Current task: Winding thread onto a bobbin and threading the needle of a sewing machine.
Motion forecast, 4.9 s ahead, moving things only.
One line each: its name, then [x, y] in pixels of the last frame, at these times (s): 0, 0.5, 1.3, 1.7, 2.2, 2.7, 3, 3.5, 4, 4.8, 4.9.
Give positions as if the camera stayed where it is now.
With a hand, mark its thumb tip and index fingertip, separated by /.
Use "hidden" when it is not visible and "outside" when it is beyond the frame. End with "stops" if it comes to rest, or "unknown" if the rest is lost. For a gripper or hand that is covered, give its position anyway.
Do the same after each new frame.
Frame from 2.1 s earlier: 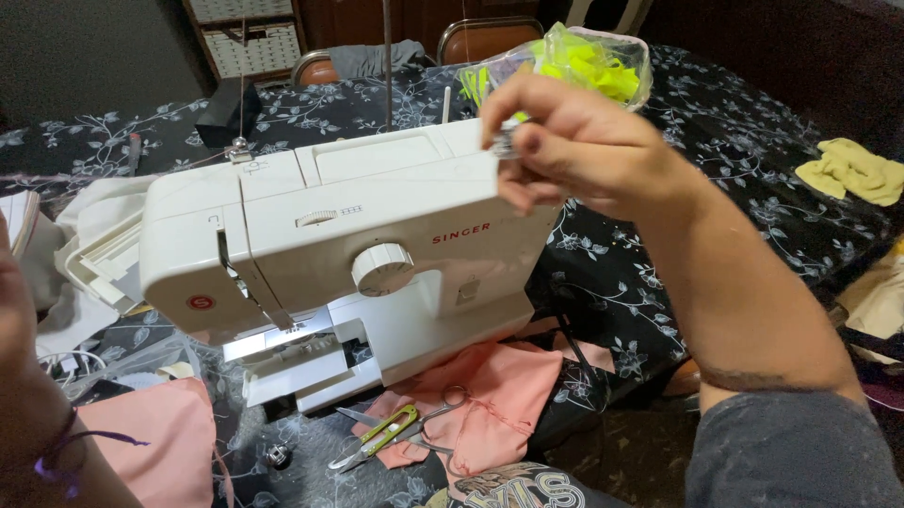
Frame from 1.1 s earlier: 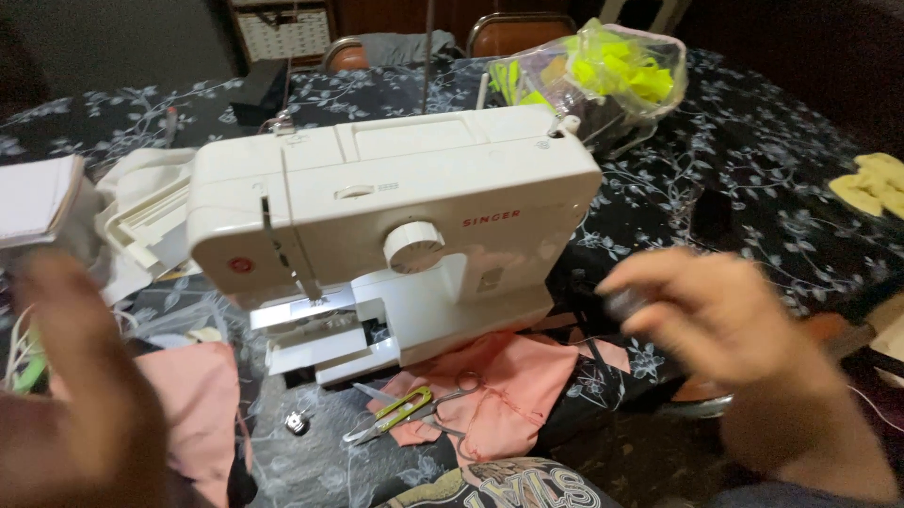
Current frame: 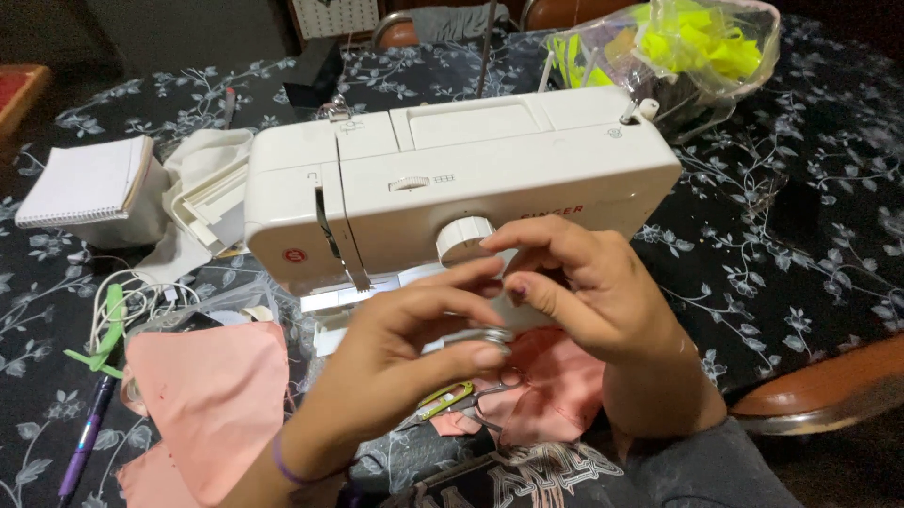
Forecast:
small metal bobbin: [494, 337] [495, 309] [508, 361] [499, 343] [503, 340] [501, 337] [503, 334] [493, 320] [484, 306] [505, 317] [501, 309]
pink sewing thread: hidden [554, 294] [659, 306] [542, 357] hidden hidden hidden hidden hidden [517, 296] [507, 291]
left hand: [497, 355]/[501, 331] [496, 322]/[504, 305] [507, 373]/[498, 369] [494, 354]/[509, 333] [492, 346]/[499, 323] [487, 339]/[502, 324] [485, 350]/[494, 336] [472, 325]/[469, 343] [468, 307]/[448, 349] [489, 322]/[480, 332] [483, 316]/[475, 332]
right hand: [515, 281]/[492, 247] [617, 295]/[603, 308] [684, 312]/[652, 293] [558, 338]/[540, 289] [532, 368]/[491, 315] [539, 357]/[505, 322] [535, 337]/[511, 316] [523, 322]/[503, 303] [494, 367]/[491, 341] [527, 275]/[515, 279] [512, 283]/[504, 283]

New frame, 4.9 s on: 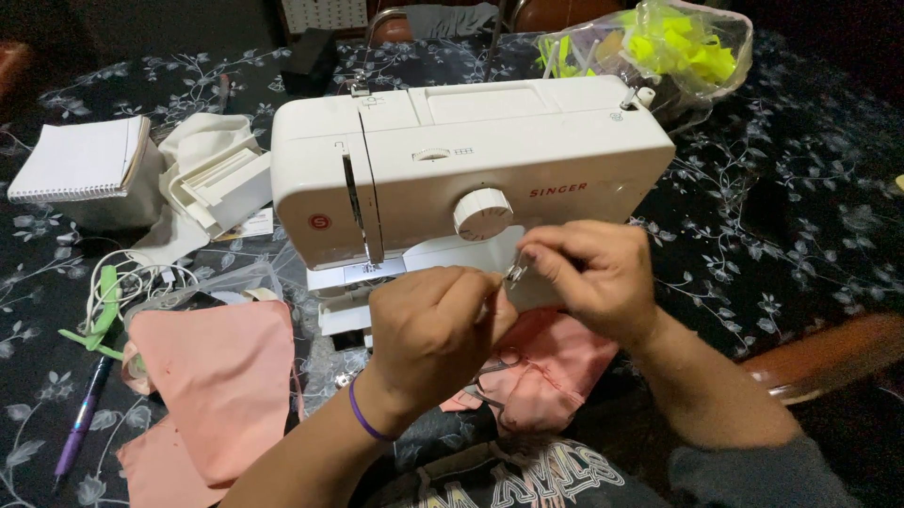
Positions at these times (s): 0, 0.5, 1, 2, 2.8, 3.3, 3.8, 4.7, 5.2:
small metal bobbin: [516, 272] [522, 286] [523, 284] [518, 282] [528, 278] [590, 160] [634, 75] hidden hidden
left hand: [499, 280]/[492, 294] [494, 289]/[478, 327] [503, 288]/[478, 330] [507, 294]/[491, 305] [508, 276]/[520, 276] [573, 240]/[567, 260] [594, 89]/[604, 99] [603, 97]/[603, 90] [593, 98]/[583, 100]
right hand: [523, 252]/[515, 253] [524, 330]/[519, 318] [545, 263]/[538, 264] [520, 337]/[512, 340] [523, 324]/[521, 330] [605, 261]/[588, 230] [642, 77]/[646, 57] [628, 89]/[629, 74] [630, 95]/[624, 81]

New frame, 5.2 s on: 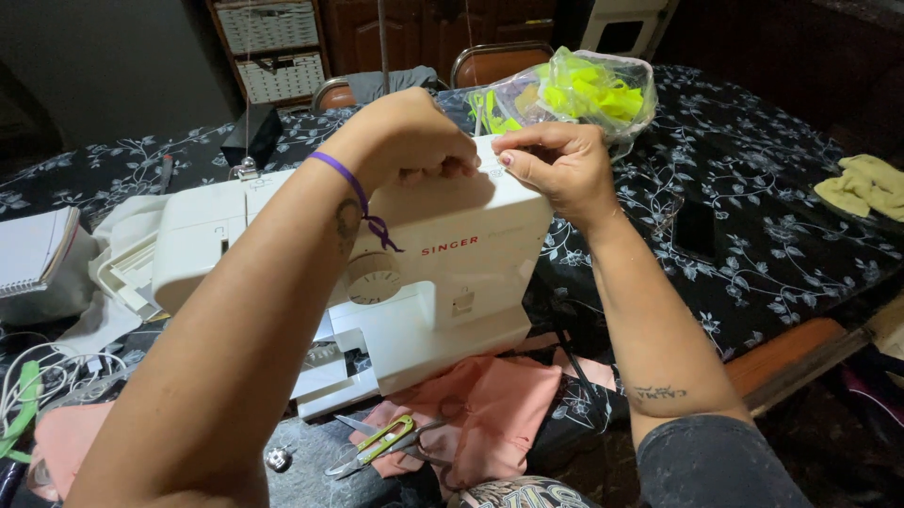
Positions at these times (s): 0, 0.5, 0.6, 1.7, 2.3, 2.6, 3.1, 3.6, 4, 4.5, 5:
pink sewing thread: hidden hidden hidden [489, 184] [499, 288] [502, 311] [537, 251] [517, 266] [478, 327] [503, 296] [529, 333]
left hand: [465, 165]/[451, 169] [468, 165]/[447, 167] [472, 170]/[450, 171] [485, 199]/[487, 204] [471, 345]/[476, 333] [472, 420]/[479, 402] outside unknown
right hand: [505, 157]/[498, 145] [515, 150]/[511, 126] [542, 153]/[537, 118] [605, 239]/[541, 229] [540, 253]/[504, 225] [538, 262]/[500, 233] [534, 273]/[505, 244] [517, 321]/[480, 308] [435, 457]/[422, 467] [485, 360]/[462, 373] [539, 291]/[510, 298]

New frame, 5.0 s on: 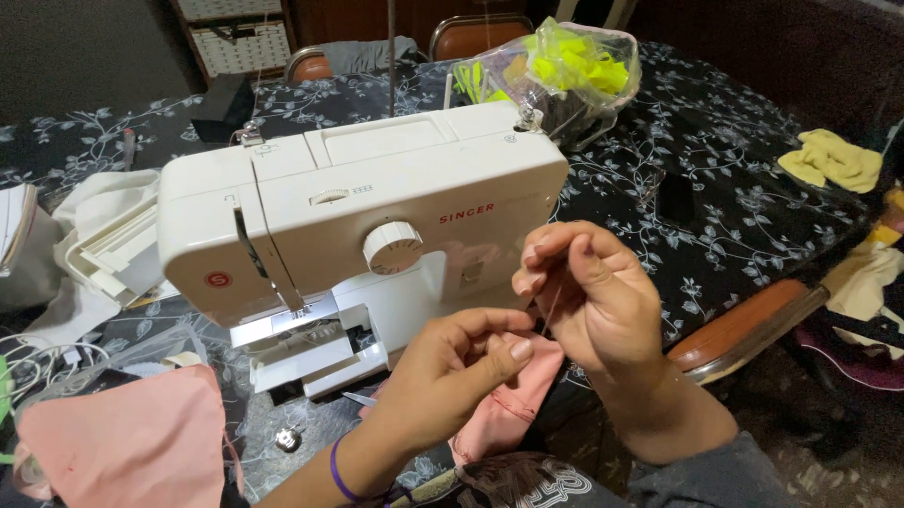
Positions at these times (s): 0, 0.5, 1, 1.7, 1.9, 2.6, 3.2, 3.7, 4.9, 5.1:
pink sewing thread: [558, 289] [534, 231] [509, 234] [512, 212] [492, 194] [492, 183] [503, 194] [512, 195] [518, 201] [520, 208]
left hand: [527, 349]/[536, 330] [514, 336]/[525, 349] [475, 298]/[511, 321] [444, 268]/[467, 277] [439, 263]/[460, 265] [450, 274]/[466, 251] [467, 297]/[483, 267] [478, 303]/[494, 275] [480, 319]/[503, 289] [496, 325]/[512, 296]
right hand: [572, 247]/[541, 255] [506, 304]/[470, 306] [528, 273]/[494, 281] [579, 169]/[565, 152] [554, 111]/[548, 103] [550, 112]/[548, 113] [548, 85]/[556, 98] [549, 116]/[563, 133] [549, 83]/[544, 88] [563, 176]/[537, 183]

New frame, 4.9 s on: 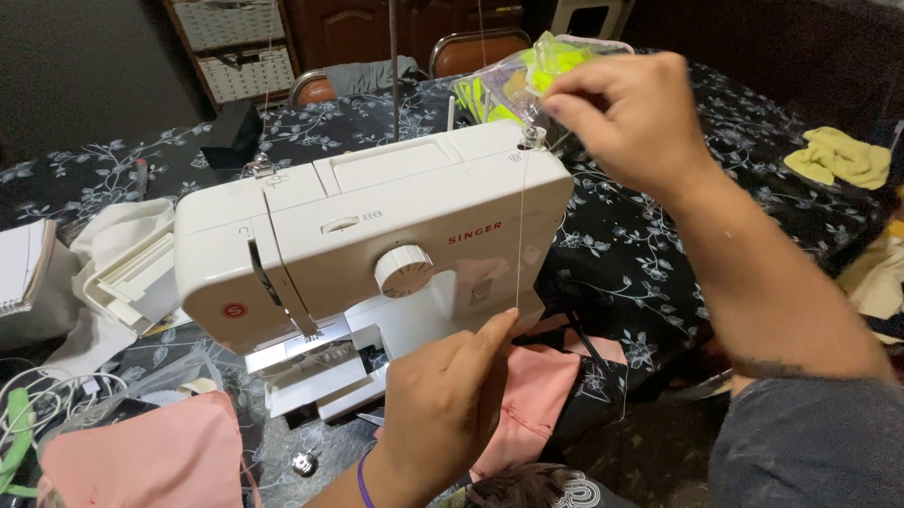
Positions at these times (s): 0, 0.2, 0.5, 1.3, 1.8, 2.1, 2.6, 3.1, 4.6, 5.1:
pink sewing thread: [521, 226] [523, 235] [555, 275] [598, 322] [600, 330] [599, 330] [559, 256] [519, 217] [519, 213] [565, 196]
left hand: [489, 346]/[510, 316] [505, 354]/[520, 323] [531, 377]/[548, 351] [587, 465]/[583, 433] [580, 480]/[582, 455] [587, 485]/[584, 457] [529, 399]/[517, 352] [461, 374]/[466, 364] [151, 380]/[142, 401] unknown
right hand: [546, 107]/[542, 111] [566, 197]/[540, 204] [578, 228]/[529, 213] [600, 250]/[564, 226] [599, 253]/[563, 228] [597, 251]/[563, 226] [572, 253]/[539, 227] [519, 253]/[508, 231] [507, 260]/[494, 250] [567, 241]/[553, 234]

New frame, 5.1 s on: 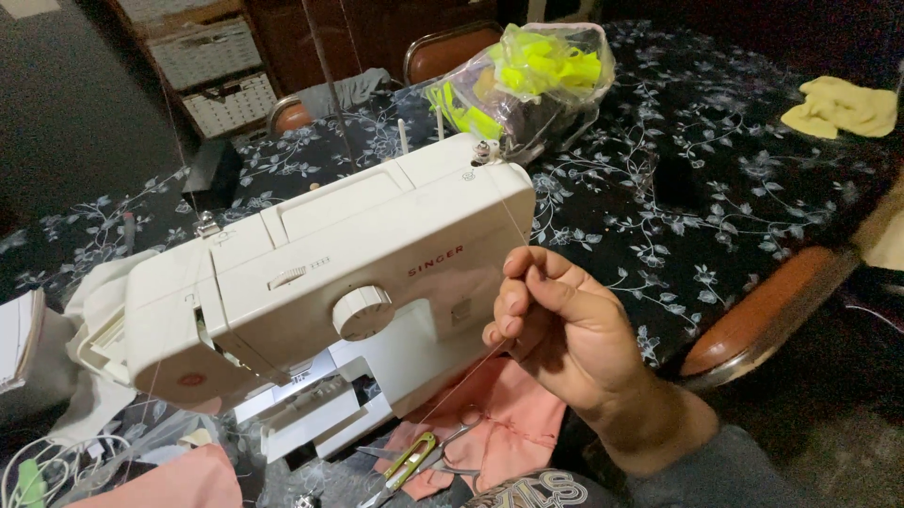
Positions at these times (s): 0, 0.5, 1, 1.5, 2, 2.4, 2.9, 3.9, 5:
pink sewing thread: [518, 233] [490, 242] [464, 243] [429, 210] [378, 199] [378, 199] [308, 210] [184, 227] [207, 227]
right hand: [531, 274]/[516, 268] [507, 284]/[485, 272] [484, 277]/[456, 256] [480, 277]/[436, 226] [518, 309]/[485, 271] [496, 389]/[490, 363] [465, 422]/[462, 404] [458, 427]/[450, 411] [456, 430]/[449, 414]

